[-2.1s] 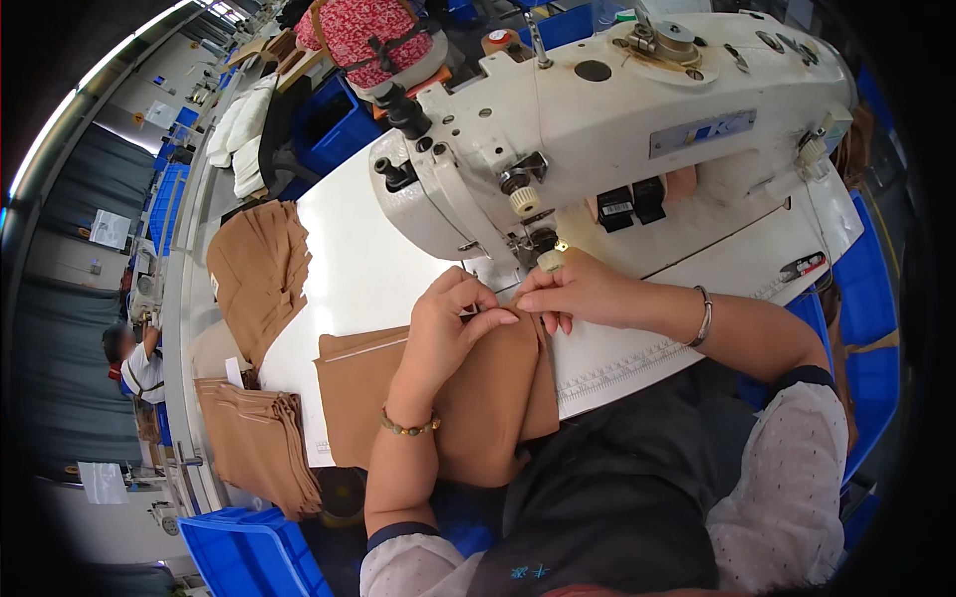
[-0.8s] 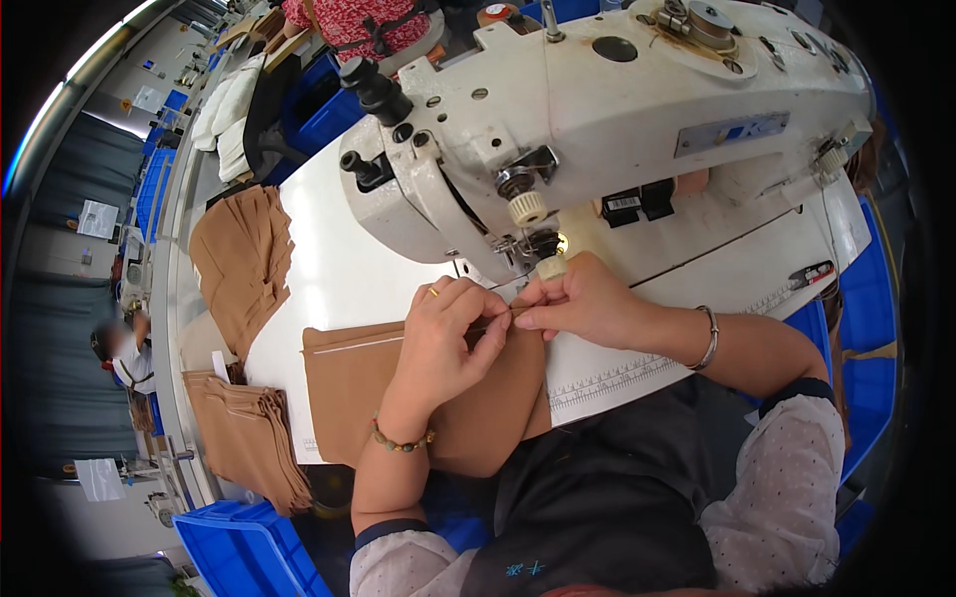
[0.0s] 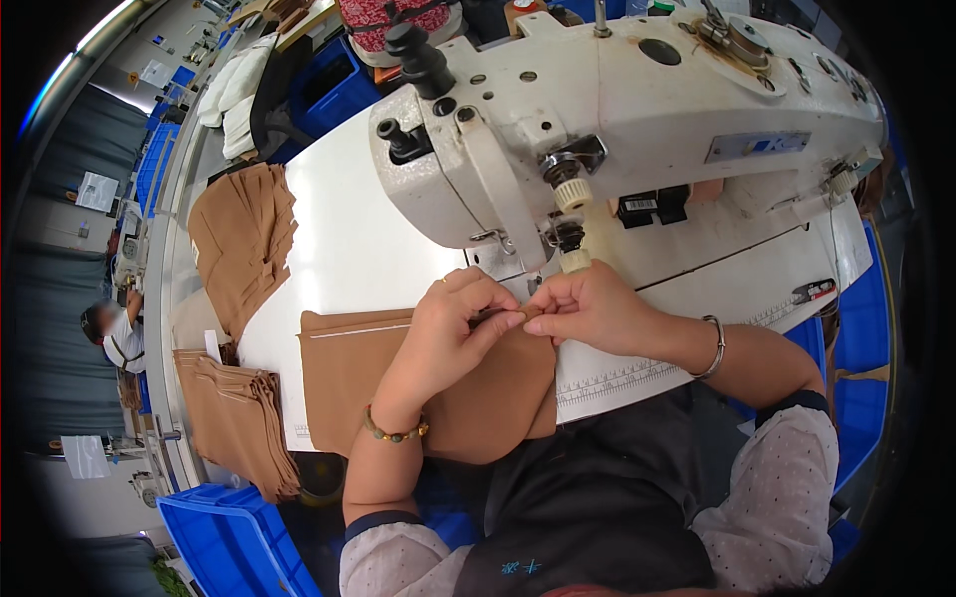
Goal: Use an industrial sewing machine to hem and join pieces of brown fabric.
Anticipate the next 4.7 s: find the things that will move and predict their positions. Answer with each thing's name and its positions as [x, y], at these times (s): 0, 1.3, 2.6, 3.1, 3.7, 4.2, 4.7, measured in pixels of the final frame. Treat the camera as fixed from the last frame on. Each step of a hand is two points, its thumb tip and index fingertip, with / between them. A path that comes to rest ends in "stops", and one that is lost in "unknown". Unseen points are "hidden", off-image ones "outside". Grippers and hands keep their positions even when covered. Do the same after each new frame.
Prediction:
brown fabric garment piece: [445, 385] [439, 396] [442, 369] [445, 367] [448, 366] [457, 363] [457, 365]
left hand: [517, 318]/[508, 308] [459, 295]/[461, 294] [507, 265]/[503, 274] [511, 278]/[509, 267] [513, 271]/[500, 270] [509, 246]/[504, 231] [505, 242]/[500, 226]
right hand: [529, 328]/[526, 324] [508, 386]/[507, 372] [556, 311]/[554, 309] [553, 312]/[551, 304] [554, 314]/[544, 300] [563, 283]/[541, 268] [557, 281]/[539, 267]

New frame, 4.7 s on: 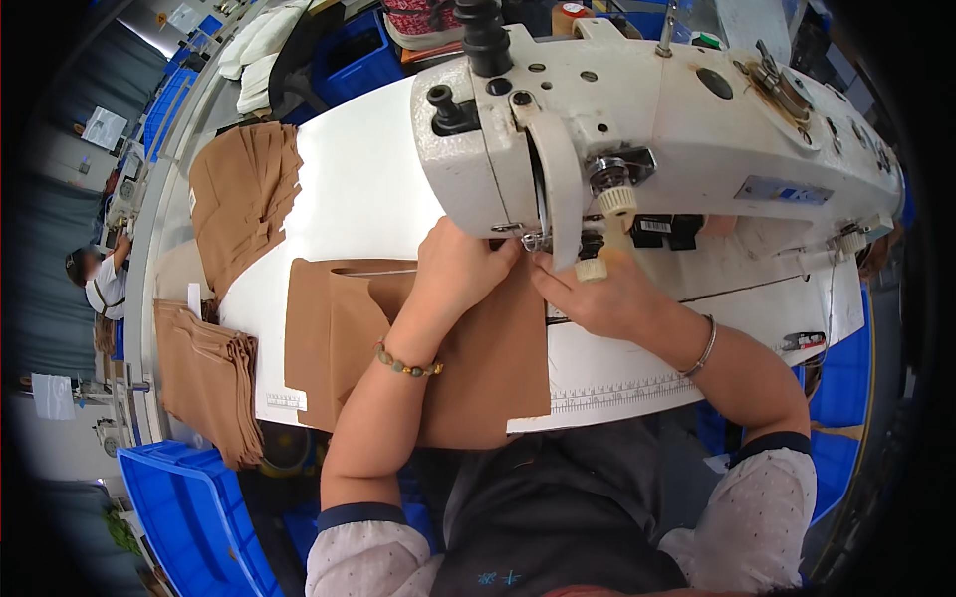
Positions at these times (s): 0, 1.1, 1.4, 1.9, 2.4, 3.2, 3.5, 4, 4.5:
brown fabric garment piece: [445, 355] [446, 351] [446, 350] [424, 342] stops
black barcode label: [651, 230] [651, 230] [651, 230] [651, 230] [651, 230] [559, 300] [533, 307] [546, 334] [530, 311]
black care label: [686, 231] [686, 231] [686, 231] [686, 231] [686, 231] [686, 231] [680, 231] [641, 267] [544, 313]
left hand: [513, 240]/[509, 223] [437, 264]/[413, 258] [448, 280]/[443, 266] [508, 333]/[536, 305] [503, 299]/[524, 276] [546, 292]/[560, 306] [534, 281]/[546, 292] [546, 308]/[561, 309] [516, 311]/[525, 267]
right hand: [558, 286]/[542, 270] [544, 363]/[538, 340] [545, 365]/[537, 340] [541, 357]/[549, 348] [534, 326]/[546, 321] [548, 363]/[557, 353] [662, 240]/[670, 232] [633, 311]/[634, 303] [556, 312]/[562, 297]

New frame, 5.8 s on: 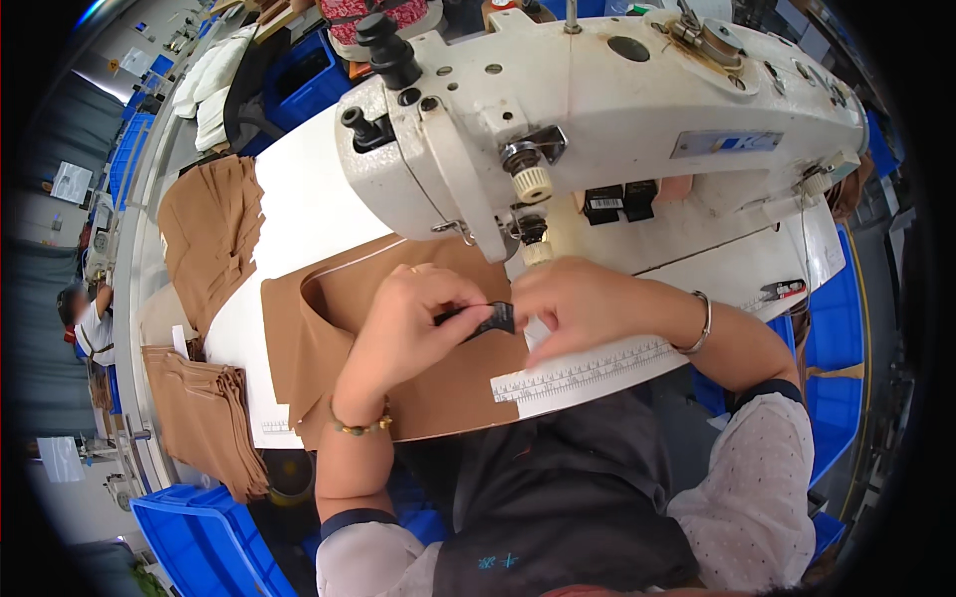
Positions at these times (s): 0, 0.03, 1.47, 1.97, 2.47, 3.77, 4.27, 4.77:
brown fabric garment piece: [381, 340] [381, 340] [381, 340] [381, 340] [381, 340] [409, 333] [412, 337] [393, 328]
black barcode label: [485, 319] [478, 318] [483, 292] [487, 292] [488, 289] [484, 287] [477, 287] hidden
black care label: [494, 316] [487, 315] [490, 289] [493, 287] [493, 285] [490, 283] [484, 283] hidden
left hand: [482, 319]/[473, 311] [473, 318]/[465, 312] [475, 283]/[470, 280] [475, 279]/[466, 274] [477, 278]/[469, 273] [365, 323]/[369, 310] [420, 305]/[411, 272] [463, 342]/[482, 296]
right hand: [533, 356]/[529, 329] [537, 365]/[533, 338] [534, 371]/[546, 364] [530, 377]/[533, 365] [528, 378]/[534, 366] [526, 309]/[508, 296] [522, 304]/[521, 301] [522, 308]/[528, 305]

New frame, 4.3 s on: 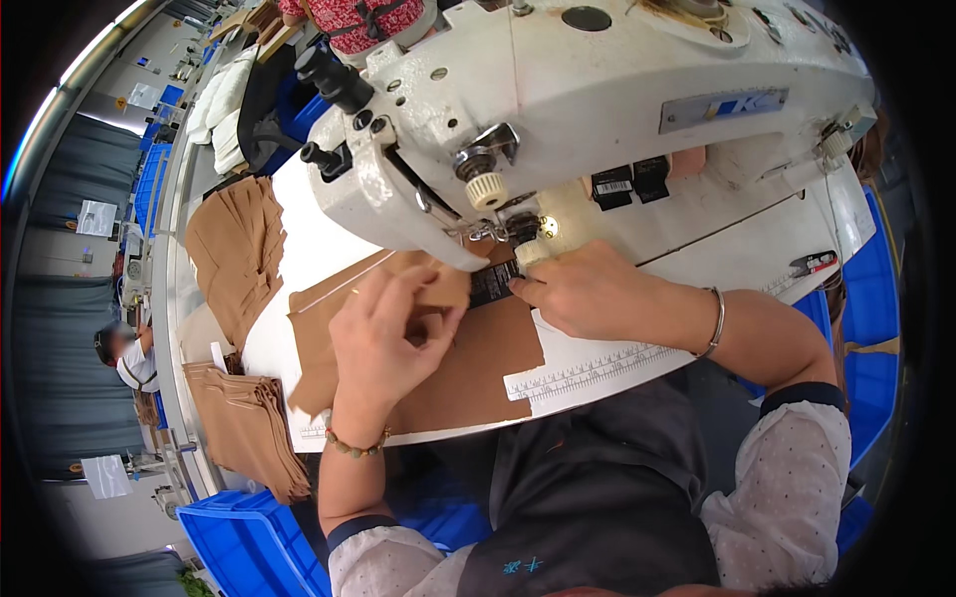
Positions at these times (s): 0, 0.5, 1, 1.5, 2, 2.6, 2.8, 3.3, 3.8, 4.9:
brown fabric garment piece: [421, 343] [405, 335] [404, 335] [404, 334] [403, 329] [395, 311] [398, 314] [400, 314] [386, 296] [368, 283]
left hand: [435, 308]/[422, 277] [486, 340]/[499, 293] [483, 331]/[511, 293] [489, 336]/[515, 295] [511, 325]/[518, 286] [499, 293]/[510, 265] [499, 325]/[515, 307] [495, 333]/[517, 313] [487, 309]/[512, 289] [427, 256]/[415, 230]
right hand: [540, 297]/[540, 295] [541, 301]/[547, 298] [545, 301]/[539, 293] [546, 291]/[516, 281] [549, 287]/[529, 275] [550, 262]/[531, 253] [551, 284]/[528, 278] [566, 313]/[546, 315] [558, 289]/[541, 284] [520, 327]/[496, 314]

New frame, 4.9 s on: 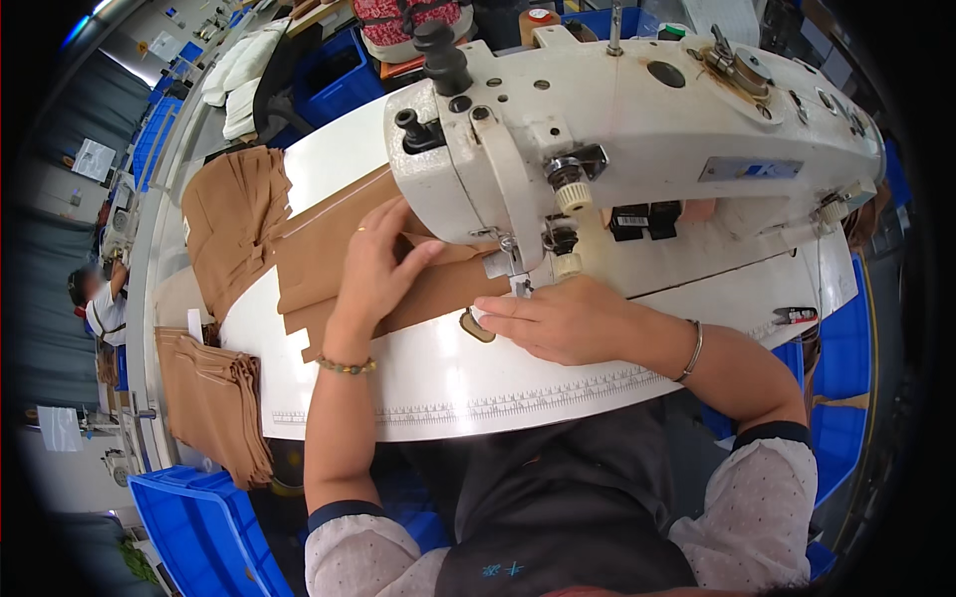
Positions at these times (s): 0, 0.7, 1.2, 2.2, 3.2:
brown fabric garment piece: [373, 272] [425, 331] [442, 365] [446, 361] [448, 359]
left hand: [439, 255]/[430, 228] [458, 371]/[438, 359] [490, 313]/[479, 300] [488, 307]/[483, 277] [506, 290]/[486, 286]
right hand: [521, 338]/[500, 321] [507, 367]/[510, 339] [532, 321]/[536, 317] [541, 349]/[536, 340] [542, 355]/[529, 338]

